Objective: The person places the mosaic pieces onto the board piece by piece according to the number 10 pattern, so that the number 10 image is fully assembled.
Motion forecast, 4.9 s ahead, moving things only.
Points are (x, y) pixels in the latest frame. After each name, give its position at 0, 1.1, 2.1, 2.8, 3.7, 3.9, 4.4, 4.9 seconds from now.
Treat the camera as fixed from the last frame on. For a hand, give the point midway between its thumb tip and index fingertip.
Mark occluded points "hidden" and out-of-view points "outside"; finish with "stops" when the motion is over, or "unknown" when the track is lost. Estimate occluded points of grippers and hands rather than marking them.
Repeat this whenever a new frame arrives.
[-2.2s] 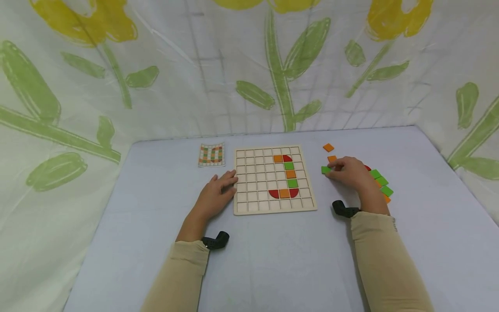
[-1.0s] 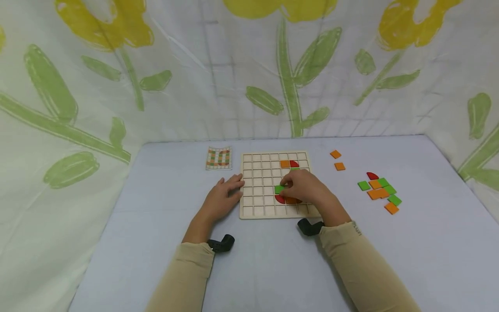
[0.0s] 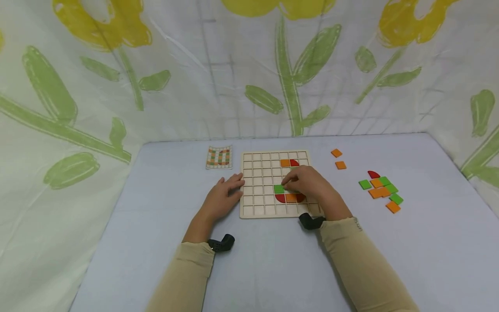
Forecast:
orange square tile: (341, 165) (336, 164) (333, 165) (285, 177) (277, 180) stops
right hand: (280, 186) (331, 163) (331, 166) (283, 176) (275, 179) (276, 179) (315, 161) (336, 158)

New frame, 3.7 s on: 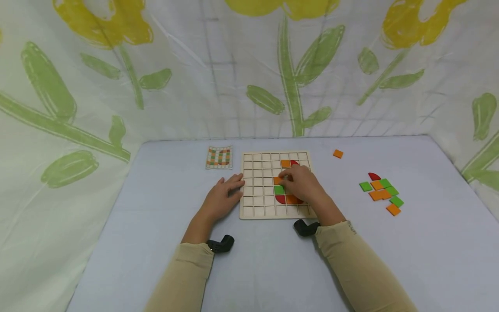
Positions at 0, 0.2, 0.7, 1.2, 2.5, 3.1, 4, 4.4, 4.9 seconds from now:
green square tile: (385, 183) (385, 183) (385, 183) (385, 183) (341, 178) (298, 173) (276, 174) stops
red quarter-circle tile: (374, 177) (374, 177) (374, 177) (374, 177) (374, 177) (374, 177) (374, 177) (355, 172) (334, 167)
right hand: (275, 180) (276, 179) (315, 162) (337, 159) (339, 177) (298, 175) (273, 172) (291, 165) (331, 168)

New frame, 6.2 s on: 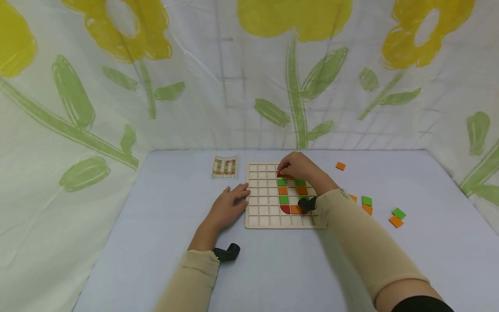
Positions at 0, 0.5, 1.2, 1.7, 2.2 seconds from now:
right hand: (276, 172) (276, 175) (281, 174) (334, 164) (338, 169)

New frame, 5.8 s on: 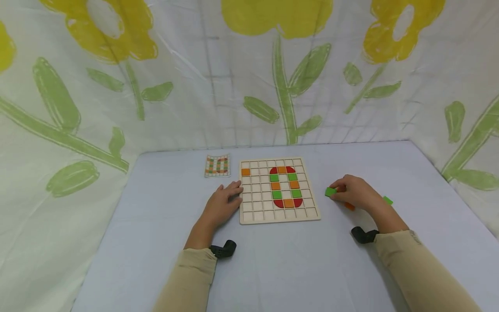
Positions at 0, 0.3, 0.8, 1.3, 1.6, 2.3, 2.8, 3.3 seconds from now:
green square tile: (331, 192) (327, 189) (325, 189) (312, 174) (275, 172) (253, 171) stops
right hand: (328, 193) (325, 191) (323, 192) (310, 178) (273, 172) (250, 172) (252, 171) (287, 160)

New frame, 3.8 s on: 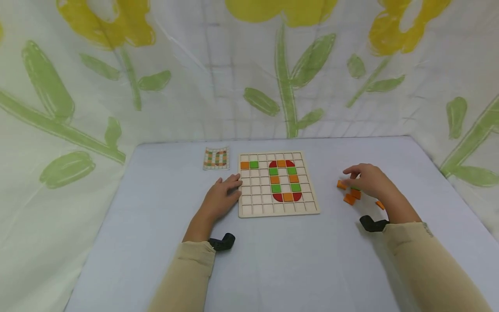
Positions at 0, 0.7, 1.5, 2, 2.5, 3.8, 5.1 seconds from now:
orange square tile: (342, 185) (341, 184) (291, 171) (256, 171) stops
green square tile: (356, 188) (356, 188) (356, 188) (356, 188) (356, 188) (356, 188) (312, 176)
right hand: (339, 178) (340, 186) (288, 173) (252, 172) (251, 175) (350, 182) (311, 178)

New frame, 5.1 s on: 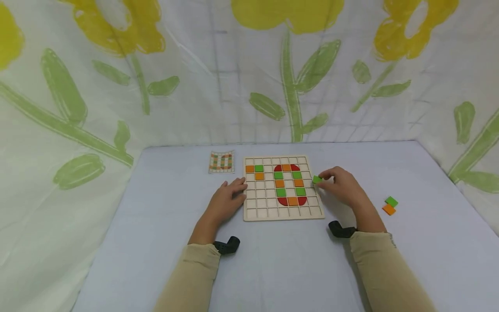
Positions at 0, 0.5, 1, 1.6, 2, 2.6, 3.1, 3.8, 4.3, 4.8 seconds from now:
green square tile: (317, 180) (269, 178) (260, 184) stops
orange square tile: (355, 204) (355, 204) (355, 204) (355, 204) (355, 204) (353, 203) (353, 201) (337, 195) (281, 186) (261, 193)
right hand: (315, 182) (265, 180) (257, 185) (258, 185) (275, 181) (337, 192) (348, 203) (335, 197) (278, 188) (258, 194)

